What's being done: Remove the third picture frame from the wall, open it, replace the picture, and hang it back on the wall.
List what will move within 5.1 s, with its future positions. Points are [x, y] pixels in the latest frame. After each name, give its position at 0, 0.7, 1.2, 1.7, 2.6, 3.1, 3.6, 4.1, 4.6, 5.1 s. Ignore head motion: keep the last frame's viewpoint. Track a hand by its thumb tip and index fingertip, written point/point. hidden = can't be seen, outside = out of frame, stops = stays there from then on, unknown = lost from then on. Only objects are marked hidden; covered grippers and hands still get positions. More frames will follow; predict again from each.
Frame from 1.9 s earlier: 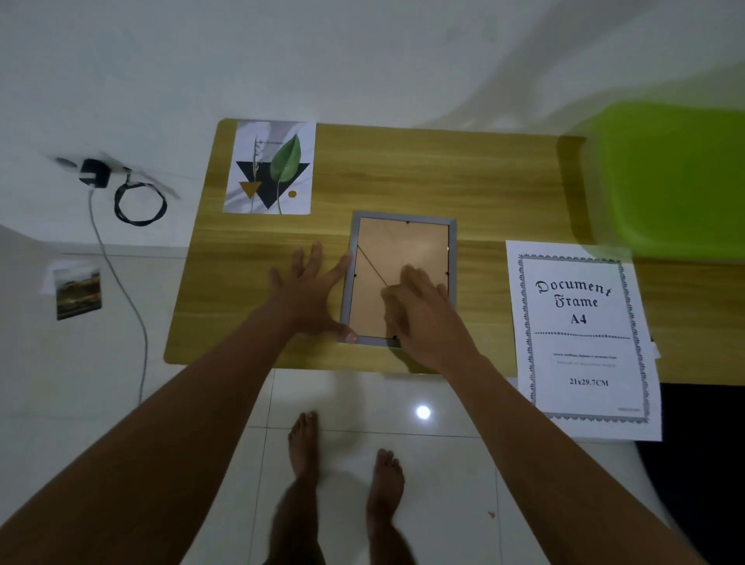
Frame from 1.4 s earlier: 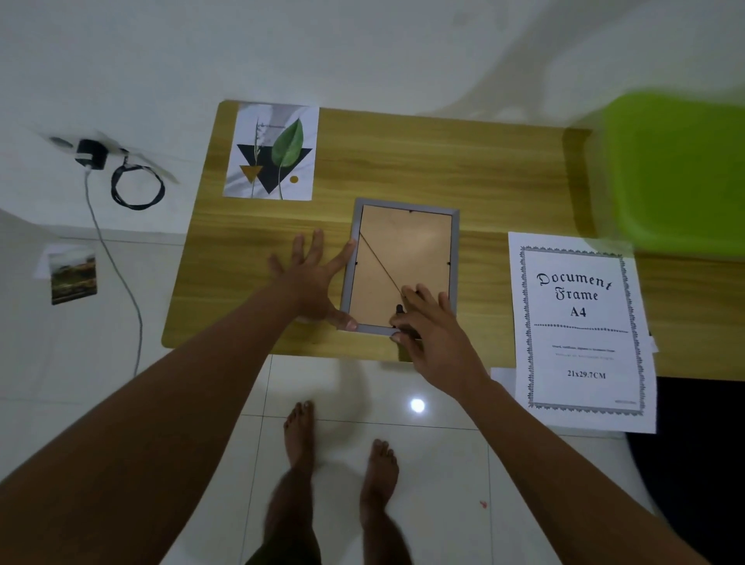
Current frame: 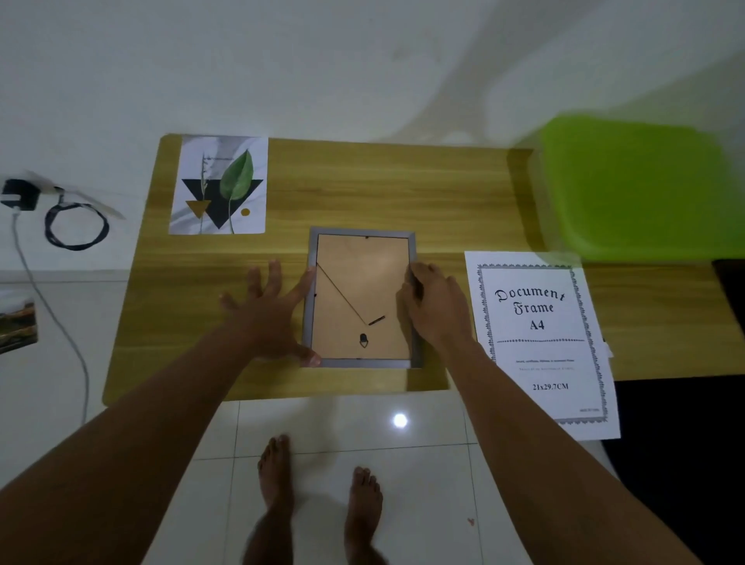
right hand: [412, 286]/[412, 273] [414, 285]/[411, 268] [374, 237]/[371, 228] [369, 232]/[368, 229] [334, 290]/[342, 276] [319, 290]/[338, 271] [315, 290]/[336, 267] [345, 302]/[373, 293] [353, 308]/[379, 300] [359, 302]/[377, 296]

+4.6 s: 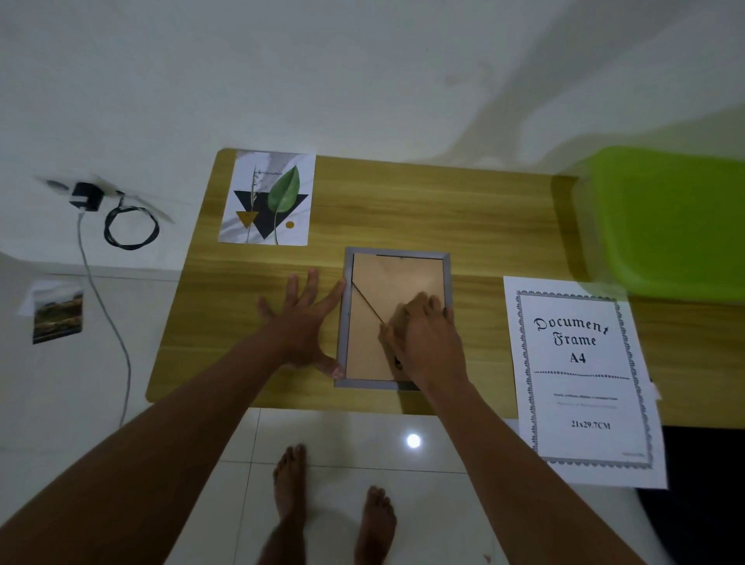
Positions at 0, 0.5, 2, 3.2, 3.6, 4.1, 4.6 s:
brown backing board: [396, 317] [402, 319] [493, 215] stops
green leaf art print: hidden hidden [399, 320] [384, 315] [393, 309] [409, 292] [404, 294]
left hand: [343, 379]/[344, 279] [346, 379]/[344, 280] [346, 369]/[341, 276] [353, 303]/[342, 297] [374, 286]/[388, 277] [380, 302]/[363, 272] [361, 292]/[354, 251]
right hand: [389, 325]/[414, 319] [396, 320]/[414, 316] [479, 221]/[500, 207] [374, 348]/[402, 291] [402, 261]/[388, 291] [439, 285]/[420, 269] [445, 297]/[452, 252]

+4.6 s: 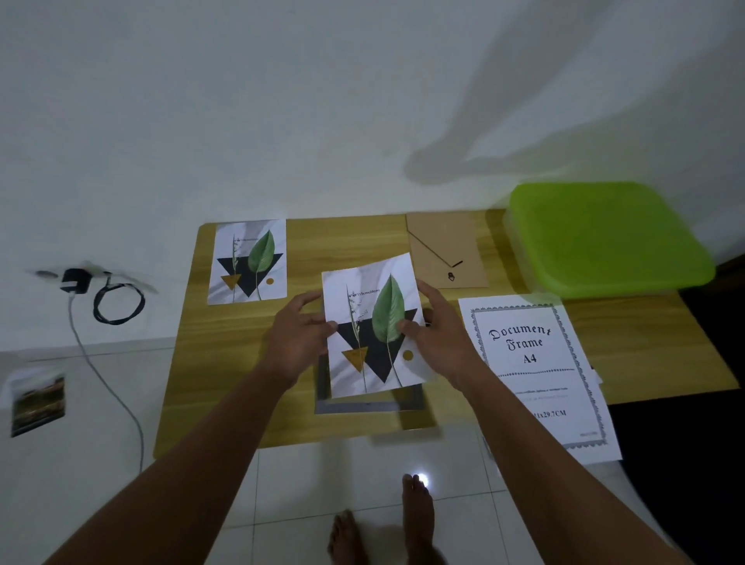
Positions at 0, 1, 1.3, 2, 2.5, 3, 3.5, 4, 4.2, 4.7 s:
green leaf art print: [375, 326] [513, 368] [513, 368] [530, 368] stops
green leaf art print: [248, 261] [248, 261] [248, 261] [248, 261] [248, 261] [230, 268] [213, 261] [225, 246] [247, 258] [348, 339]
left hand: [337, 329]/[327, 297] [502, 365]/[489, 330] [502, 362]/[492, 332] [308, 314]/[285, 298] [231, 281]/[207, 261] [213, 295]/[187, 265] [177, 287]/[180, 260] [190, 266]/[201, 245] [217, 275]/[205, 247] [309, 345]/[300, 311]
right hand: [405, 323]/[406, 286] [554, 368]/[556, 338] [556, 368]/[552, 342] [356, 300]/[361, 272] [265, 276]/[275, 255] [242, 292]/[247, 268] [214, 275]/[225, 269] [234, 246]/[221, 241] [272, 255]/[265, 228] [378, 337]/[388, 302]

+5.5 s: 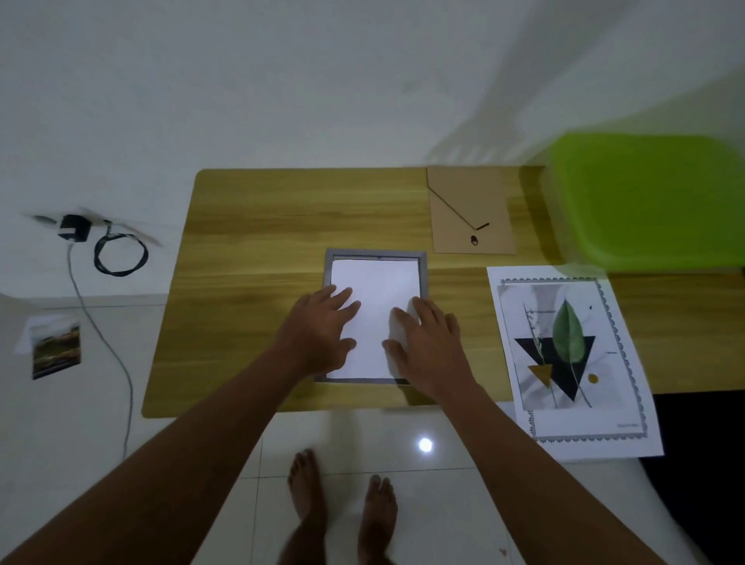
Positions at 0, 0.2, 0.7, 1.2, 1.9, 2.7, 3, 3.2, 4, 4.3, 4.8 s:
brown backing board: [470, 210] [470, 210] [470, 210] [470, 210] [471, 208] [386, 306] [380, 314] [381, 312] [373, 304] stops
green leaf art print: [374, 318] [375, 315] [376, 309] [335, 319] [335, 319] [335, 319] [335, 319] [335, 319] hidden hidden hidden
left hand: [352, 344]/[354, 303] [347, 338]/[354, 298] [346, 336]/[343, 288] [329, 312]/[320, 276] [325, 316]/[323, 277] [328, 320]/[323, 275] [328, 319]/[323, 275] [328, 319]/[323, 275] stops
right hand: [389, 337]/[398, 308] [386, 333]/[398, 305] [391, 325]/[400, 299] [417, 278]/[428, 256] [466, 213]/[485, 217] [388, 314]/[406, 313] [379, 325]/[400, 312] [374, 320]/[391, 308] [364, 307]/[384, 295] [357, 316]/[383, 295] [359, 336]/[374, 282]

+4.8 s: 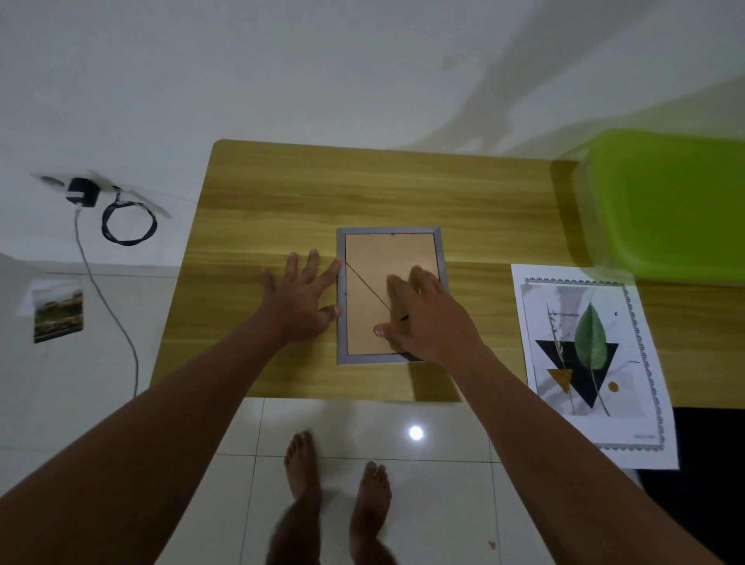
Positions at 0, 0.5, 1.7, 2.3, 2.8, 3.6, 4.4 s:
left hand: [344, 303]/[339, 255] [352, 327]/[338, 255] stops
right hand: [377, 326]/[395, 272] [349, 278]/[384, 264] [364, 275]/[383, 268] [386, 281]/[402, 229] [387, 281]/[401, 235] [401, 298]/[447, 275] [400, 299]/[442, 280]

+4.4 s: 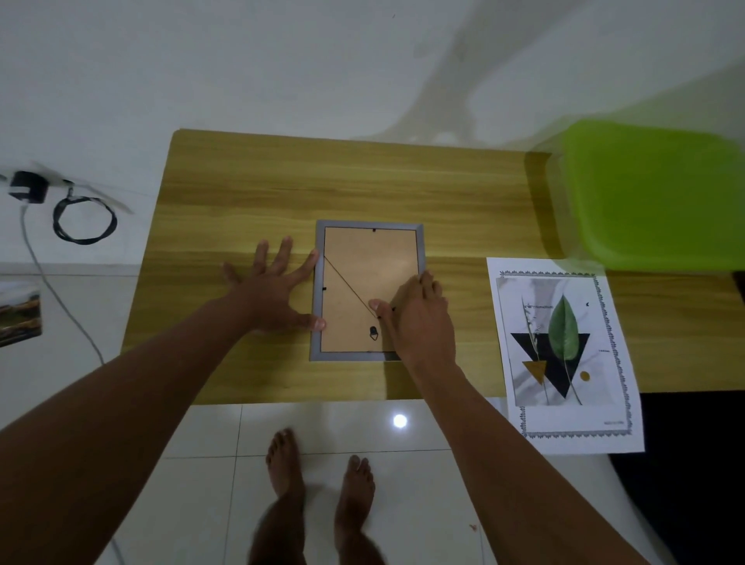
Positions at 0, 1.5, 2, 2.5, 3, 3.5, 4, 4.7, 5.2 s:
light grey picture frame: [370, 290] [370, 290] [370, 290] [370, 290] [378, 277] [434, 212] [512, 179] [532, 162] hidden
brown backing board: [370, 290] [370, 290] [370, 290] [370, 290] [378, 277] [440, 215] hidden hidden hidden
left hand: [327, 327]/[316, 252] [327, 329]/[317, 252] [327, 328]/[318, 251] [328, 311]/[314, 261] [330, 306]/[315, 243] [396, 250]/[391, 177] [468, 294]/[504, 145] [352, 139]/outside unknown
right hand: [376, 297]/[419, 276] [364, 348]/[394, 285] [364, 346]/[393, 286] [415, 320]/[421, 297] [413, 306]/[433, 269] [455, 193]/[453, 185] [536, 121]/outside outside unknown

